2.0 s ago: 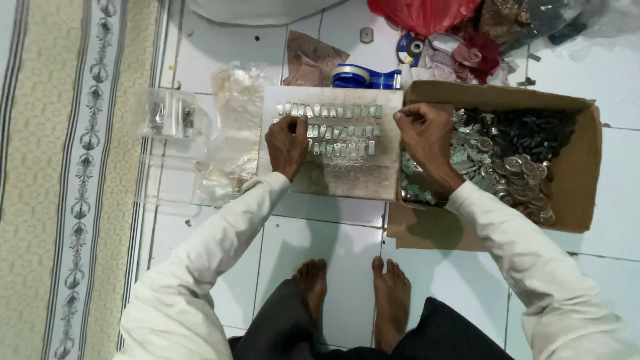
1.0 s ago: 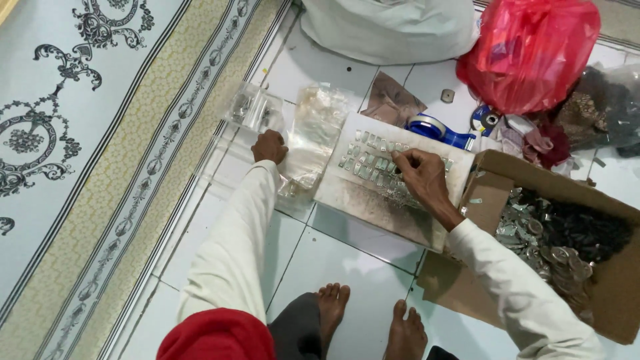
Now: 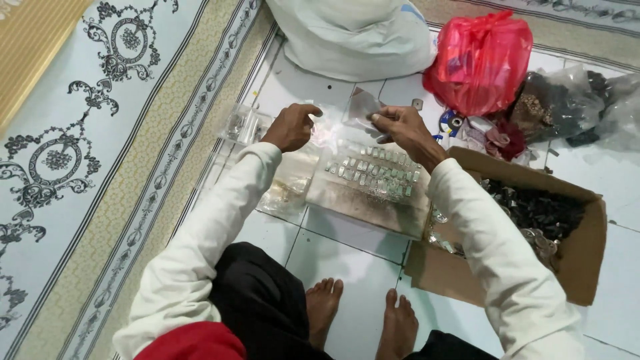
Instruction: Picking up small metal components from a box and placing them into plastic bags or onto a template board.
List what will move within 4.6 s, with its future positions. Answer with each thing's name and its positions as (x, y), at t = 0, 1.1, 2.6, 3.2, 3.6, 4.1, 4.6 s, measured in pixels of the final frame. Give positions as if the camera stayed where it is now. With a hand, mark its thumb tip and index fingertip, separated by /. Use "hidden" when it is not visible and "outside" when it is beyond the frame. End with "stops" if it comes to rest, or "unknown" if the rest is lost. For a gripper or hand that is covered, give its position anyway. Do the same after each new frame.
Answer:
clear plastic bag: (345, 122) (346, 122) (340, 142) (334, 132) (329, 134) (346, 130) (346, 132)
left hand: (306, 125)/(319, 114) (327, 92)/(328, 85) (344, 135)/(330, 129) (326, 132)/(323, 124) (314, 126)/(316, 124) (333, 138)/(334, 132) (331, 138)/(335, 132)
right hand: (372, 118)/(369, 119) (368, 130)/(347, 119) (333, 116)/(338, 133) (334, 136)/(340, 133) (331, 136)/(326, 131) (351, 134)/(346, 126) (413, 155)/(422, 162)

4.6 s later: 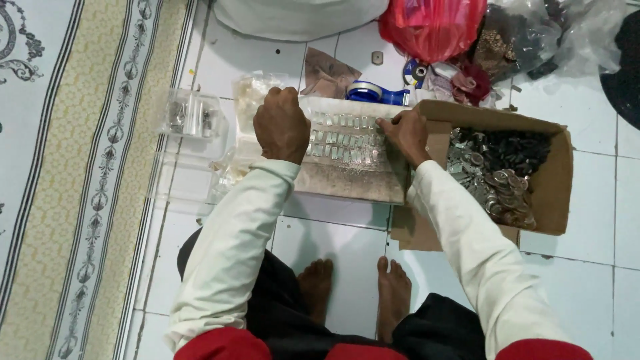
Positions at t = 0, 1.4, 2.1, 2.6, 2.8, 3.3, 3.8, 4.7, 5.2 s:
clear plastic bag: (305, 108) (318, 98) (310, 96) stops
small silver metal clips: (383, 124) (339, 93) hidden hidden hidden hidden hidden hidden hidden
small silver metal clips: hidden hidden (374, 122) (378, 122) (378, 123) (378, 121) (313, 93) hidden hidden
left hand: (289, 118)/(293, 111) (298, 105)/(297, 108) (289, 96)/(289, 99) stops
right hand: (380, 120)/(391, 126) (344, 95)/(342, 94) (375, 117)/(385, 118) (374, 123)/(381, 123) (367, 126)/(384, 124) (378, 125)/(381, 124) (321, 103)/(317, 94) (355, 114)/(362, 112) (355, 123)/(360, 121)

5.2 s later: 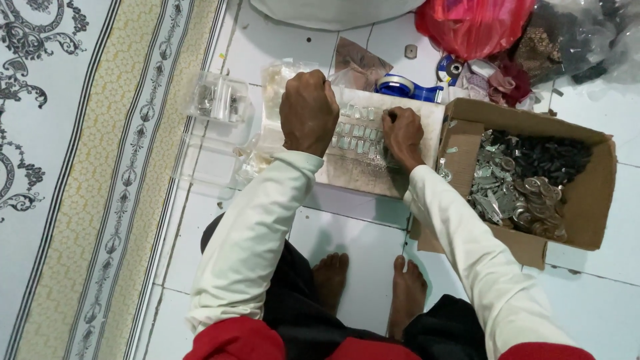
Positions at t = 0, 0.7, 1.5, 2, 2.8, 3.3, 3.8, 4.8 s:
clear plastic bag: (342, 84) (341, 85) (341, 84) (341, 83) (335, 85) (320, 81) stops
small silver metal clips: (388, 116) (355, 71) hidden hidden hidden hidden hidden hidden
left hand: (322, 86)/(321, 89) (322, 85)/(320, 91) (319, 83)/(318, 85) (318, 84)/(318, 87) (319, 81)/(316, 92) (296, 73)/(295, 83) stops
right hand: (383, 118)/(388, 116) (358, 78)/(361, 69) (364, 113)/(376, 112) (374, 115)/(378, 114) (349, 77)/(343, 75) (352, 105)/(362, 102) (360, 112)/(363, 108) (347, 65)/(343, 60)

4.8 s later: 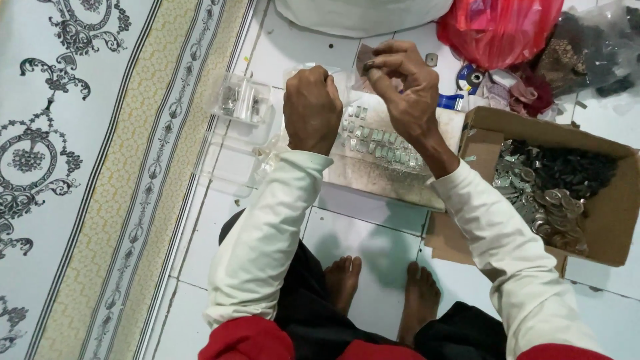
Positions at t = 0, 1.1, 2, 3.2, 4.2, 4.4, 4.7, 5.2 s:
clear plastic bag: (346, 86) (342, 86) (343, 87) (349, 92) (349, 87) (355, 89) (368, 87) (371, 92)
left hand: (327, 78)/(326, 88) (323, 78)/(323, 78) (324, 77)/(323, 88) (332, 78)/(332, 86) (326, 74)/(324, 75) (333, 76)/(329, 95) (348, 76)/(348, 91) (350, 79)/(350, 96)
right hand: (374, 70)/(370, 65) (347, 111)/(369, 110) (382, 114)/(380, 115) (352, 80)/(358, 55) (321, 263)/(315, 261) (331, 249)/(326, 246) (343, 227)/(341, 227) (362, 171)/(360, 162)

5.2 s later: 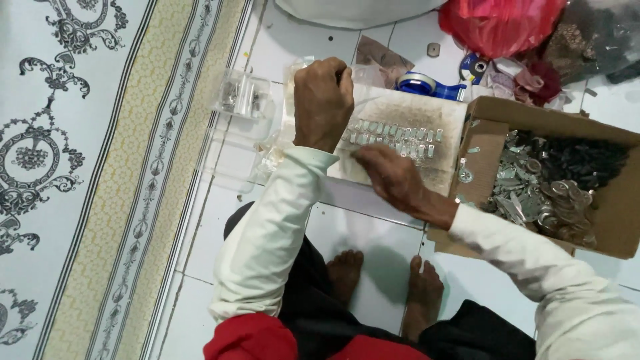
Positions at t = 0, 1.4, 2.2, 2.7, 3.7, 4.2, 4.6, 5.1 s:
small silver metal clips: (435, 135) (437, 137) (434, 77) (415, 69) hidden hidden hidden hidden
left hand: (344, 70)/(344, 88) (356, 69)/(351, 88) (358, 71)/(357, 87) (350, 67)/(349, 85) stops
right hand: (359, 164)/(357, 155) (433, 135)/(438, 139) (441, 78)/(436, 75) (418, 68)/(418, 62) (408, 135)/(422, 131) (425, 132)/(429, 133) (427, 106)/(429, 99) (373, 88)/(372, 78)

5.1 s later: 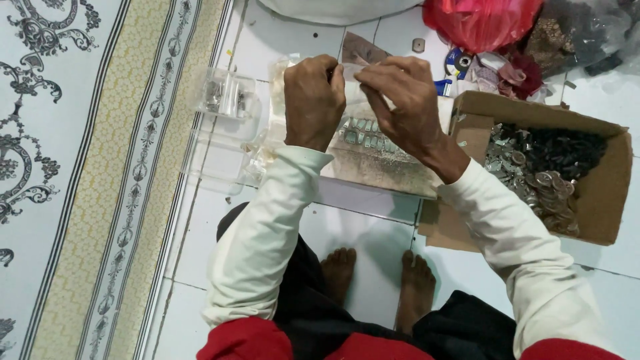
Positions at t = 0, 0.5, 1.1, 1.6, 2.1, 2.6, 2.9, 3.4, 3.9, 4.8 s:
small silver metal clips: hidden (385, 129) (385, 127) (391, 125) (389, 127) (399, 57) (353, 96) hidden hidden hidden
left hand: (340, 65)/(337, 86) (339, 65)/(341, 79) (339, 67)/(339, 80) (341, 68)/(339, 82) (341, 67)/(341, 79) (344, 69)/(344, 88) (343, 68)/(343, 87) (318, 58)/(322, 78) (321, 62)/(323, 78) (321, 62)/(320, 84)
right hand: (360, 85)/(359, 74) (381, 128)/(391, 136) (378, 128)/(390, 125) (388, 126)/(391, 124) (387, 127)/(388, 127) (396, 68)/(396, 63) (356, 94)/(359, 76) (364, 128)/(352, 118) (366, 130)/(361, 127) (369, 127)/(371, 123)

